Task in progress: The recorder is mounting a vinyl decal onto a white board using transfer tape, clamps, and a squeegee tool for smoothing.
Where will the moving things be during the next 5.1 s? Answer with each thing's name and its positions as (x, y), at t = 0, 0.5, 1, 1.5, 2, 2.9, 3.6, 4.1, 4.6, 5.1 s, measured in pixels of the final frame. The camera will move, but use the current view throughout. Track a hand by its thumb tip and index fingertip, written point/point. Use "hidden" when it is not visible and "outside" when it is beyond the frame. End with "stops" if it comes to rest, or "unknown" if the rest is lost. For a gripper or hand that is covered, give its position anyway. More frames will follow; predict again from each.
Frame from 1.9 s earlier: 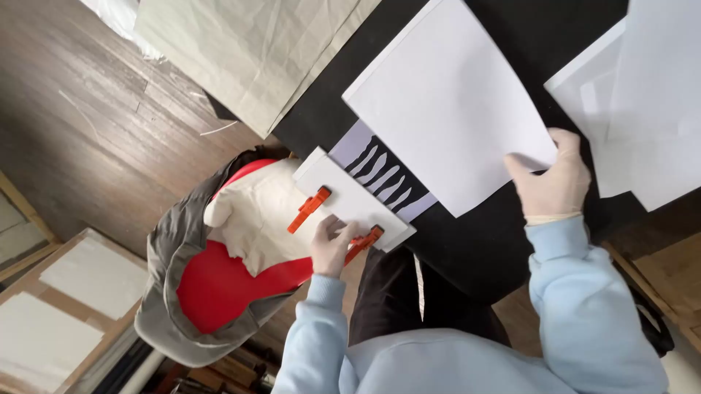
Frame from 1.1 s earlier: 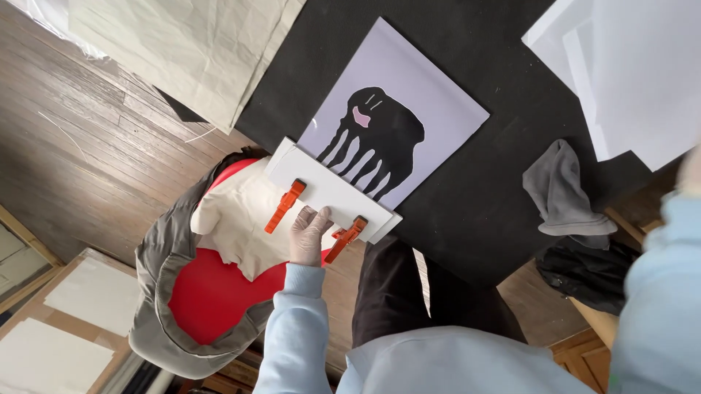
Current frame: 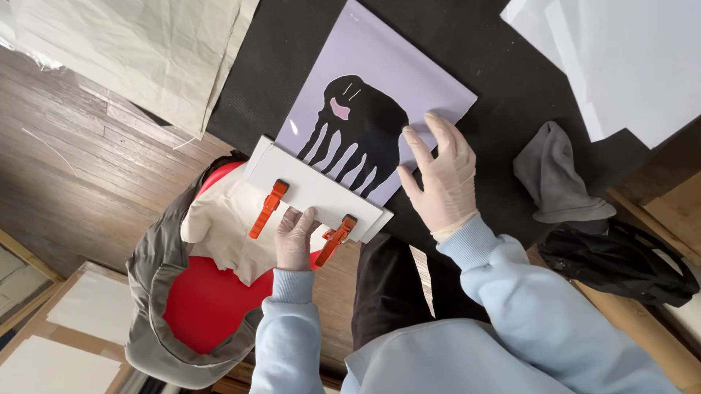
orange spring clamp: (269, 206) (269, 206) (267, 189) (265, 186) (265, 192) (290, 11) stops
orange spring clamp: (335, 239) (335, 239) (335, 239) (335, 239) (335, 239) (335, 239) (336, 229) (315, 75) outside outside
white folded board: (319, 189) (319, 189) (319, 189) (319, 189) (319, 189) (319, 189) (319, 189) (319, 189) (319, 189) (297, 187)
left hand: (311, 210)/(311, 205) (281, 229)/(275, 210) (280, 212)/(258, 184) (268, 198)/(260, 193) (265, 204)/(255, 202) (288, 89)/(203, 40) (334, 235)/(319, 227) (315, 105)/(278, 59) (307, 84)/(236, 47) (337, 180)/(265, 199)
right hand: (400, 165)/(407, 129) (403, 176)/(410, 135) (395, 169)/(409, 124) (395, 159)/(410, 111) (394, 158)/(411, 104) (396, 159)/(417, 102) (397, 159)/(417, 104) (397, 163)/(417, 106) (403, 160)/(422, 105) (400, 165)/(421, 112)

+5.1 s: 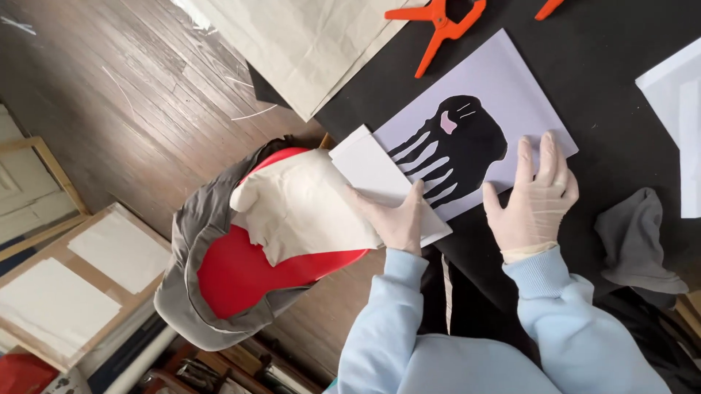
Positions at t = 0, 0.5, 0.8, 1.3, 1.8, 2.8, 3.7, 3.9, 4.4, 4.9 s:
lavender print with black jellyfish figure: (467, 136) (467, 136) (467, 136) (467, 146) (472, 145) (464, 159) (479, 128) (482, 127) stops
white folded board: (383, 182) (372, 202) (370, 209) (351, 210) (337, 208) outside hidden hidden hidden hidden
left hand: (422, 185)/(346, 186) (376, 213)/(357, 178) (369, 230)/(355, 187) (345, 229)/(349, 196) (336, 214)/(325, 202) unknown
right hand: (486, 187)/(526, 142) (486, 186)/(526, 141) (486, 231)/(482, 223) (490, 219)/(484, 208) (496, 215)/(490, 205) (488, 221)/(485, 213) (463, 229)/(470, 211) (440, 231)/(447, 234) (431, 243)/(440, 241) (439, 239)/(444, 228)

